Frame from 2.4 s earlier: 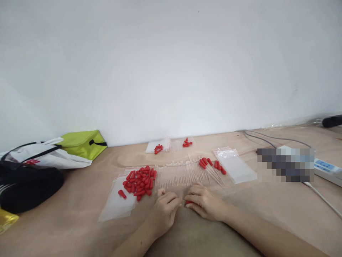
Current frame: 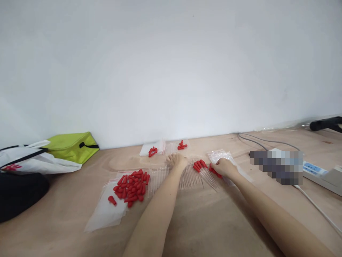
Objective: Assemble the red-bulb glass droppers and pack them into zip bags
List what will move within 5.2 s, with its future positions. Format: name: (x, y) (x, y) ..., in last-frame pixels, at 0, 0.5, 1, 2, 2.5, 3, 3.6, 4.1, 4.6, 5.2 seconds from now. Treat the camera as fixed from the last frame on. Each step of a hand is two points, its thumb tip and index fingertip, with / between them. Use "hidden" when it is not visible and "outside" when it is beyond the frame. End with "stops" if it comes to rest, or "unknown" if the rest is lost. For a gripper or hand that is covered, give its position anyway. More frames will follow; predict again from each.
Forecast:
red rubber bulb: (213, 170) (206, 159) (183, 198) (184, 207) (186, 200) (190, 198) (188, 203) (188, 192) (220, 150) (206, 164)
clear glass dropper tube: hidden (170, 188) (173, 198) (175, 207) (175, 200) (176, 201) (175, 204) (176, 198) (213, 163) (213, 171)
left hand: (185, 157)/(182, 158) (166, 190)/(169, 194) (167, 201)/(173, 201) (171, 206)/(179, 208) (172, 202)/(178, 201) (165, 201)/(168, 207) (167, 204)/(168, 210) (168, 203)/(170, 207) (169, 206)/(174, 199) (168, 206)/(173, 203)
right hand: (212, 166)/(215, 173) (206, 160)/(205, 163) (185, 201)/(177, 198) (184, 209)/(178, 207) (184, 202)/(182, 202) (187, 202)/(186, 202) (185, 206)/(185, 207) (185, 198)/(183, 194) (216, 152)/(222, 139) (208, 163)/(212, 153)

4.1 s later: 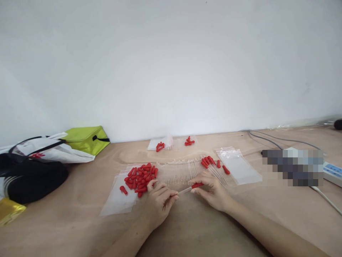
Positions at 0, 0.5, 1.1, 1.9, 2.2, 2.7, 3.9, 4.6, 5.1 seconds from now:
red rubber bulb: (197, 186) (230, 146) (214, 159) stops
clear glass dropper tube: (184, 191) (222, 159) (222, 166) (222, 175) stops
red rubber bulb: (226, 170) (226, 170) (223, 164) (220, 157) (199, 188) (198, 189) (193, 194) (192, 200) (197, 195)
left hand: (176, 195)/(178, 198) (176, 197)/(181, 192) (176, 197)/(181, 196) (171, 185)/(173, 186) (190, 167)/(186, 168) (190, 162)/(188, 164) (176, 196)/(185, 195) (179, 200)/(188, 199) (178, 196)/(180, 199)
right hand: (192, 191)/(191, 187) (226, 148)/(232, 135) (216, 159)/(220, 149) (221, 160)/(225, 165) (201, 189)/(205, 194) (199, 190)/(203, 195) (192, 195)/(186, 193) (190, 203)/(187, 202) (193, 196)/(193, 197)

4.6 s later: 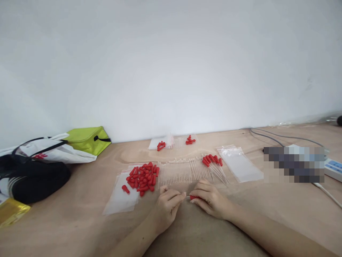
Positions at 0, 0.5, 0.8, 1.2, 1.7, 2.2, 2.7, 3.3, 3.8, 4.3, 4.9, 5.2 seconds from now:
red rubber bulb: (194, 198) (198, 193) (198, 195) (196, 196) (201, 169) (219, 158) stops
clear glass dropper tube: (185, 197) (186, 194) (186, 196) (186, 196) (190, 184) hidden hidden hidden (230, 173) stops
red rubber bulb: (221, 162) (221, 162) (221, 162) (221, 162) (221, 162) (221, 163) (222, 164) (212, 163) (198, 193) (198, 193) (193, 188) (193, 191)
left hand: (181, 198)/(190, 197) (180, 194)/(181, 198) (180, 196)/(181, 201) (180, 197)/(182, 201) (183, 198)/(186, 192) (181, 196)/(185, 195) (179, 196)/(184, 196) (173, 189)/(175, 191) (173, 172)/(171, 171) (176, 167)/(173, 167) (175, 193)/(178, 197) (176, 192)/(179, 196)
right hand: (192, 201)/(189, 200) (195, 195)/(194, 195) (194, 197)/(194, 199) (192, 198)/(193, 200) (198, 173)/(196, 165) (214, 158)/(218, 147) (221, 159)/(222, 157) (210, 166)/(205, 159) (200, 194)/(197, 196) (199, 194)/(195, 195) (195, 191)/(188, 187) (195, 192)/(187, 191)

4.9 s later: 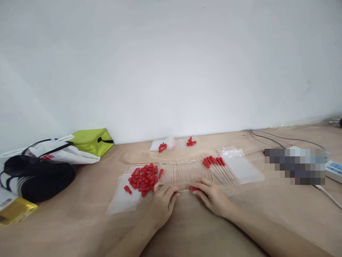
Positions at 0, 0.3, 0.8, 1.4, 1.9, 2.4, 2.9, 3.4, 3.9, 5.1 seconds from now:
red rubber bulb: (193, 188) (193, 191) (196, 196) (197, 202) (198, 187) (221, 154) hidden hidden hidden hidden
clear glass dropper tube: (182, 191) (183, 191) (186, 197) (186, 202) (187, 195) (229, 170) hidden hidden hidden hidden
left hand: (176, 193)/(179, 197) (177, 192)/(180, 196) (179, 197)/(184, 201) (181, 201)/(185, 208) (186, 201)/(188, 201) (176, 194)/(179, 196) (176, 194)/(178, 198) (175, 195)/(178, 198) (175, 195)/(178, 198) (163, 167)/(162, 168)
right hand: (196, 191)/(189, 188) (195, 193)/(187, 191) (195, 197)/(190, 199) (193, 205)/(191, 206) (192, 191)/(190, 182) (219, 154)/(222, 147) (207, 166)/(210, 157) (211, 164)/(211, 166) (212, 168)/(212, 173) (210, 166)/(212, 173)

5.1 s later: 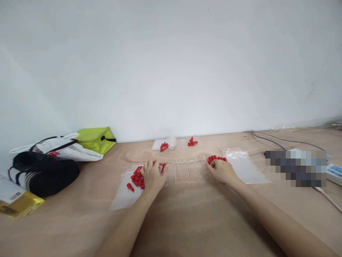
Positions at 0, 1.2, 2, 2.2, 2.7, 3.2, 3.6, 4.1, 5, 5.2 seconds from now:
red rubber bulb: (164, 168) (180, 191) (181, 198) (182, 200) (183, 202) (182, 202) (182, 193) (216, 158) hidden hidden
clear glass dropper tube: hidden (192, 190) (192, 196) (192, 198) (192, 199) (192, 200) (194, 193) (222, 169) hidden hidden
left hand: (165, 166)/(163, 167) (182, 193)/(185, 191) (186, 198)/(186, 201) (186, 199)/(186, 202) (186, 200)/(187, 204) (187, 201)/(186, 204) (182, 193)/(185, 188) (179, 194)/(181, 194) (158, 177)/(155, 176) (160, 177)/(157, 174)
right hand: (210, 166)/(212, 173) (200, 192)/(198, 196) (198, 194)/(197, 200) (199, 195)/(200, 202) (200, 196)/(197, 199) (197, 198)/(198, 206) (197, 191)/(198, 195) (221, 166)/(223, 164) (212, 168)/(212, 169) (211, 168)/(210, 170)

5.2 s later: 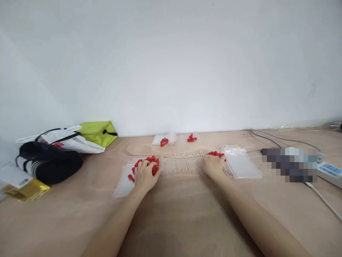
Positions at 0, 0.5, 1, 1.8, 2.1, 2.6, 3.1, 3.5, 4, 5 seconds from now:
red rubber bulb: hidden (156, 167) (180, 187) (181, 184) (181, 185) (181, 190) (181, 192) (180, 189) (213, 155) hidden
clear glass dropper tube: hidden (206, 167) (195, 184) (191, 183) (190, 186) (190, 190) (190, 191) (187, 190) (219, 165) hidden
left hand: (159, 170)/(156, 167) (158, 166)/(158, 166) (184, 190)/(185, 186) (182, 186)/(185, 183) (182, 186)/(185, 187) (183, 190)/(185, 193) (184, 195)/(186, 196) (182, 189)/(185, 189) (179, 187)/(181, 183) (159, 171)/(156, 170)
right hand: (209, 163)/(207, 165) (206, 171)/(204, 174) (206, 185)/(200, 186) (197, 183)/(198, 187) (195, 186)/(195, 190) (195, 188)/(196, 193) (194, 189)/(195, 197) (191, 190)/(190, 194) (217, 161)/(218, 162) (206, 157)/(205, 159)

